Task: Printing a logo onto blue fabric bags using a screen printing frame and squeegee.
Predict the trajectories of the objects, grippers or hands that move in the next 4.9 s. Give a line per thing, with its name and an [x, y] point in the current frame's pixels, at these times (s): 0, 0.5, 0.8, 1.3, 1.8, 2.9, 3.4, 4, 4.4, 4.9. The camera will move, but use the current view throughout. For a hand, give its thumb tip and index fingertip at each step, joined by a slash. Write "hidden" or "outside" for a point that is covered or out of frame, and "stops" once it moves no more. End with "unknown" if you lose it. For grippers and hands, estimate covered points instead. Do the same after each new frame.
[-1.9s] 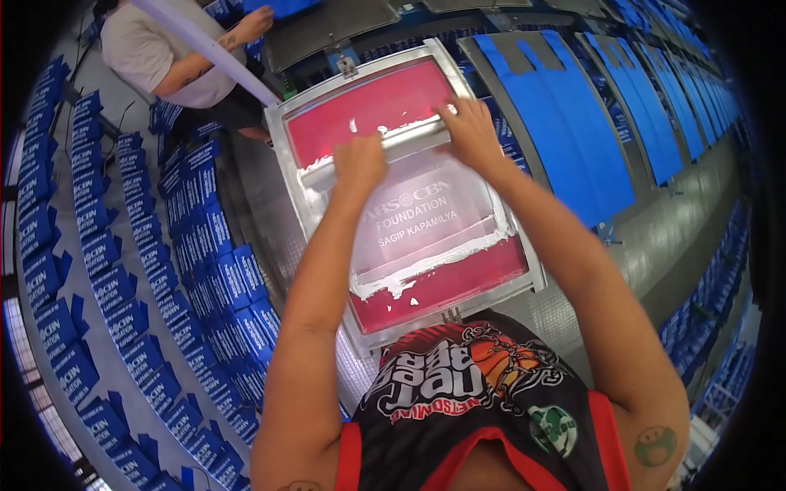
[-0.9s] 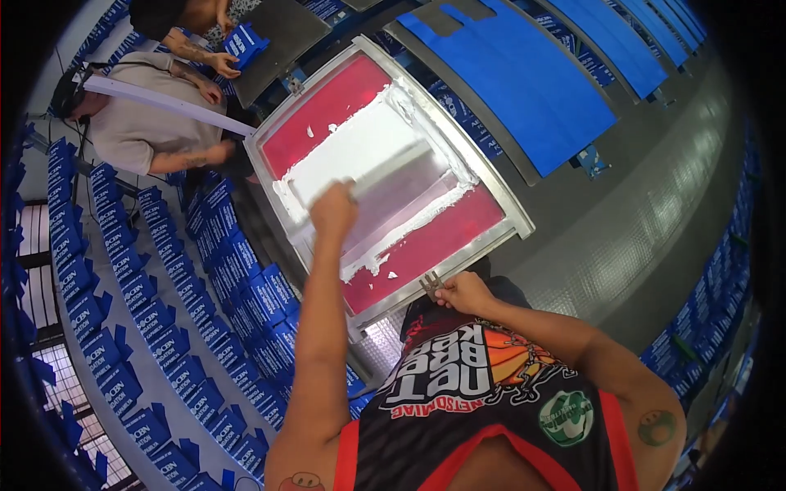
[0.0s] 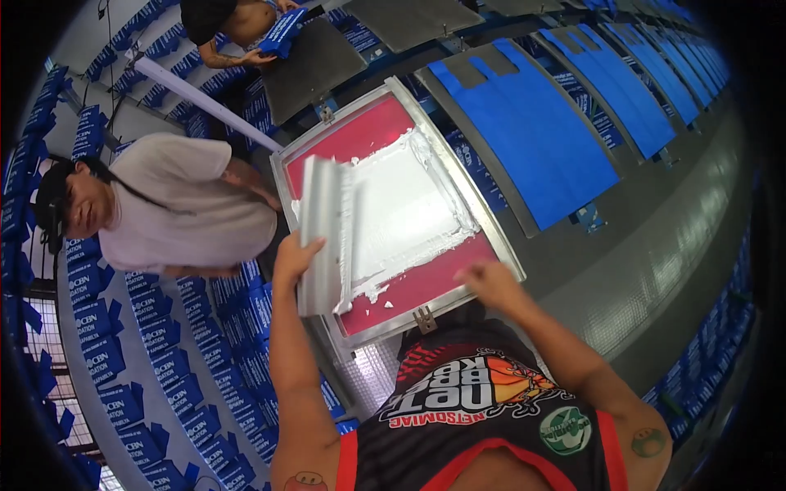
aluminium screen printing frame with red mesh: [391, 211] [418, 210] [491, 180] [515, 171] [514, 179] [505, 181] [505, 181] [505, 181] [505, 181] [501, 189]
metal squeegee: [325, 236] [334, 197] [411, 202] [439, 194] [448, 192] [543, 224] [531, 208] [515, 180] [496, 127] [492, 118]
left hand: [321, 241]/[314, 232] [375, 193]/[387, 177] [408, 205]/[416, 204] [433, 193]/[428, 192] [447, 192]/[437, 187] [508, 250]/[502, 239] [476, 231]/[472, 222] [466, 218]/[463, 210] [479, 143]/[468, 127] [484, 130]/[473, 112]
right hand: [457, 275]/[466, 277] [500, 228]/[501, 252] [587, 205]/[585, 222] [621, 195]/[614, 212] [623, 207]/[621, 208] [589, 204]/[588, 195] [582, 180]/[579, 180] [571, 162]/[567, 161] [547, 124]/[541, 104] [567, 304]/[565, 310]

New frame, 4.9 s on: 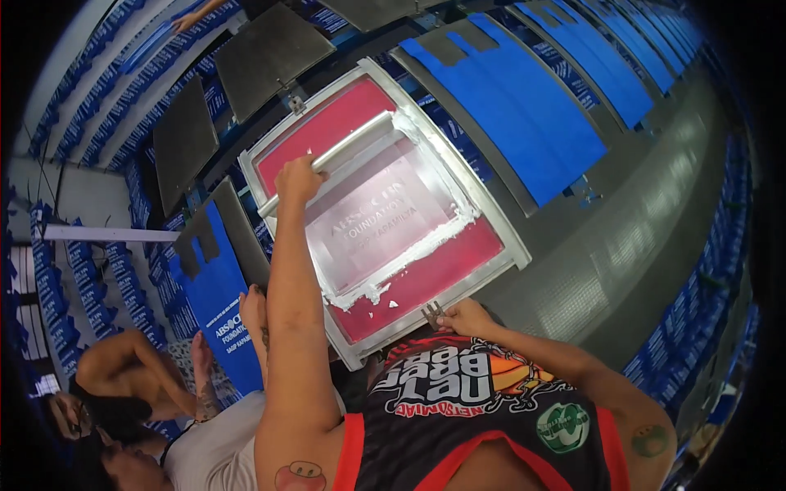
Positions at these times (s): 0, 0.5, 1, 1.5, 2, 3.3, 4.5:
aluminium screen printing frame with red mesh: [375, 211] [374, 210] [370, 207] [374, 206] [398, 179] [501, 119] [507, 113]
metal squeegee: [334, 160] [360, 211] [339, 184] [306, 241] [316, 231] [492, 79] [503, 101]
left hand: [325, 177]/[315, 159] [350, 222]/[345, 206] [329, 202]/[326, 189] [305, 249]/[296, 245] [317, 244]/[311, 237] [482, 88]/[482, 79] [469, 129]/[464, 128]
right hand: [438, 324]/[442, 326] [440, 320]/[441, 321] [438, 322]/[445, 325] [492, 212]/[507, 208] [535, 185]/[530, 194] [580, 218]/[579, 225] [545, 86]/[538, 86]

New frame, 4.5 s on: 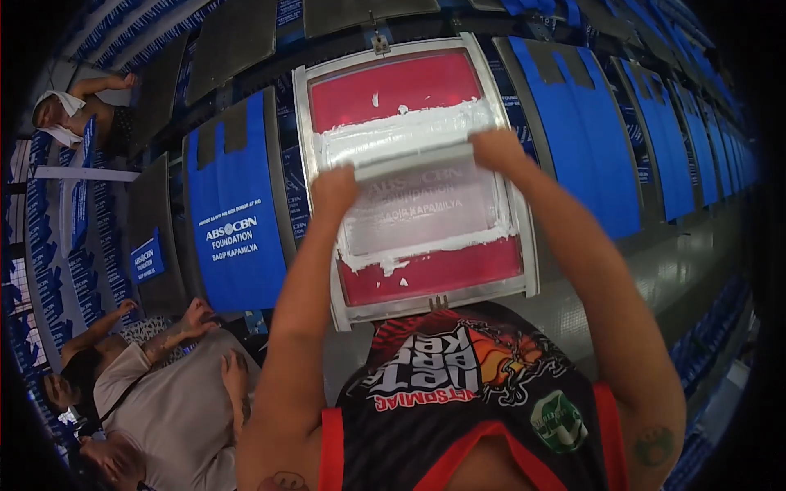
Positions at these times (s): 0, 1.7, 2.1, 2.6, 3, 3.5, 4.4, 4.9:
aluminium screen printing frame with red mesh: [411, 178] [415, 182] [426, 183] [424, 176] [429, 172] [425, 174] [449, 177] [449, 174]
metal squeegee: [411, 163] [404, 115] [403, 117] [422, 219] [427, 184] [334, 182] [346, 164] [413, 112]
left hand: [353, 184]/[350, 181] [403, 121]/[401, 104] [395, 124]/[391, 106] [414, 230]/[412, 207] [410, 183]/[417, 171] [320, 182]/[317, 181] [329, 164]/[330, 158] [387, 128]/[389, 104]
right hand: [483, 160]/[479, 156] [436, 315]/[438, 324] [440, 318]/[436, 319] [439, 310]/[437, 312] [443, 312]/[452, 317] [531, 226]/[525, 236] [565, 236]/[556, 244] [480, 320]/[486, 321]

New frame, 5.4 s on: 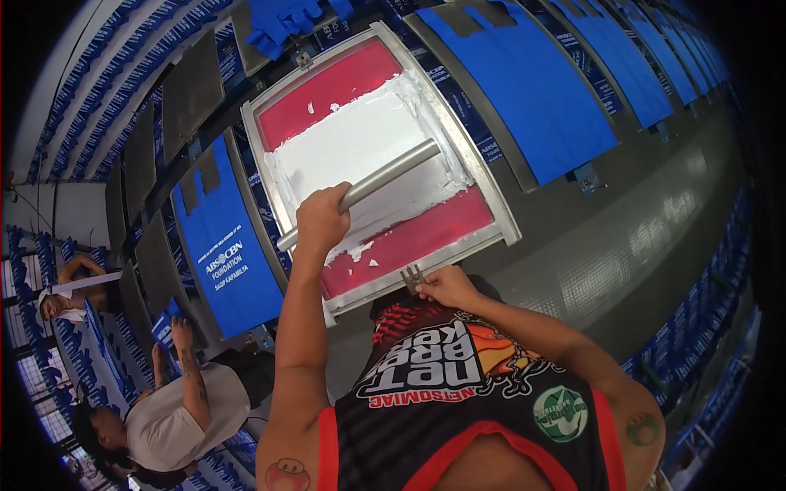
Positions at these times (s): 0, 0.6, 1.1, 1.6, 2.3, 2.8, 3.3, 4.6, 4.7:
metal squeegee: [362, 193] [390, 215] [392, 217] [388, 205] [351, 145] [331, 110] [327, 99] [313, 177] [291, 189]
left hand: [342, 208]/[348, 189] [370, 232]/[377, 208] [350, 254]/[346, 241] [323, 217]/[321, 212] [306, 183]/[301, 176] [328, 121]/[319, 108] [322, 116]/[313, 102] [308, 185]/[301, 181] [288, 193]/[285, 193]
right hand: [419, 287]/[423, 292] [430, 284]/[433, 283] [455, 194]/[454, 185] [447, 164]/[443, 159] [415, 117]/[411, 114] [422, 242]/[443, 250] [422, 287]/[421, 294] [467, 189]/[475, 198] [491, 164]/[501, 169]

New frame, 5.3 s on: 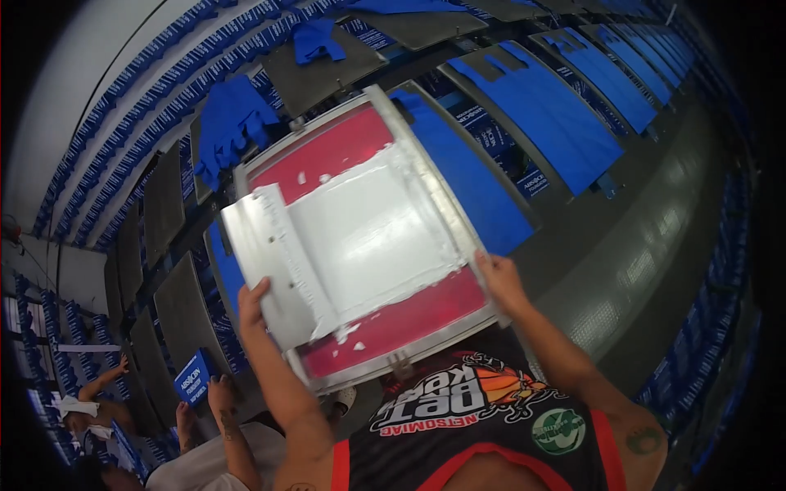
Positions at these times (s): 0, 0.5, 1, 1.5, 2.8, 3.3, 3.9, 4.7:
aluminium screen printing frame with red mesh: [366, 239] [427, 210] [431, 199] [430, 204] [425, 204] [423, 204] [422, 196] [422, 196]
metal squeegee: [273, 268] [345, 229] [373, 178] [416, 144] [411, 203] [432, 225] [466, 261] [413, 194]
left hand: [268, 281]/[268, 274] [336, 234]/[334, 234] [366, 194]/[355, 185] [398, 161]/[398, 147] [392, 210]/[399, 200] [416, 236]/[424, 221] [420, 287]/[421, 283] [380, 229]/[373, 226]
right hand: [477, 254]/[477, 264] [526, 198]/[528, 215] [520, 260]/[522, 264] [487, 312]/[489, 312] [485, 309]/[490, 313] [487, 308]/[491, 309] [507, 224]/[508, 225] [469, 172]/[462, 169]

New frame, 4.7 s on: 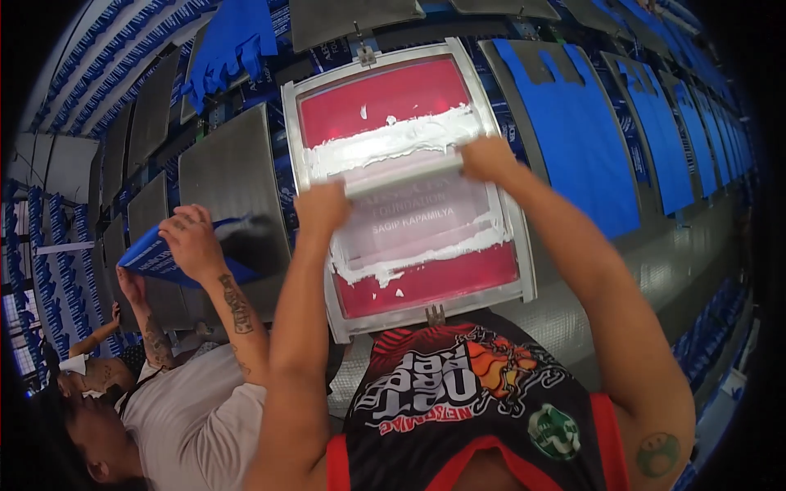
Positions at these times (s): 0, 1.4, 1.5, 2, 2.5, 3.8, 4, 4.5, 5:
aluminium screen printing frame with red mesh: [405, 187] [416, 202] [410, 194] [412, 179] [415, 183] [558, 166] [559, 162] [544, 164] [548, 155]
metal squeegee: [399, 178] [393, 112] [393, 119] [421, 258] [409, 195] [496, 149] [503, 151] [592, 166] [593, 209]
left hand: [348, 207]/[342, 200] [385, 125]/[382, 105] [383, 134]/[381, 113] [409, 262]/[414, 245] [396, 199]/[398, 184] [496, 145]/[482, 142] [502, 149]/[488, 146] [584, 186]/[574, 166] [587, 220]/[586, 209]
right hand: [474, 175]/[469, 166] [436, 334]/[433, 336] [436, 328]/[433, 330] [436, 319]/[435, 322] [442, 324]/[455, 326] [634, 202]/[621, 211] [631, 198]/[621, 205] [583, 275]/[578, 279] [583, 274]/[579, 281]

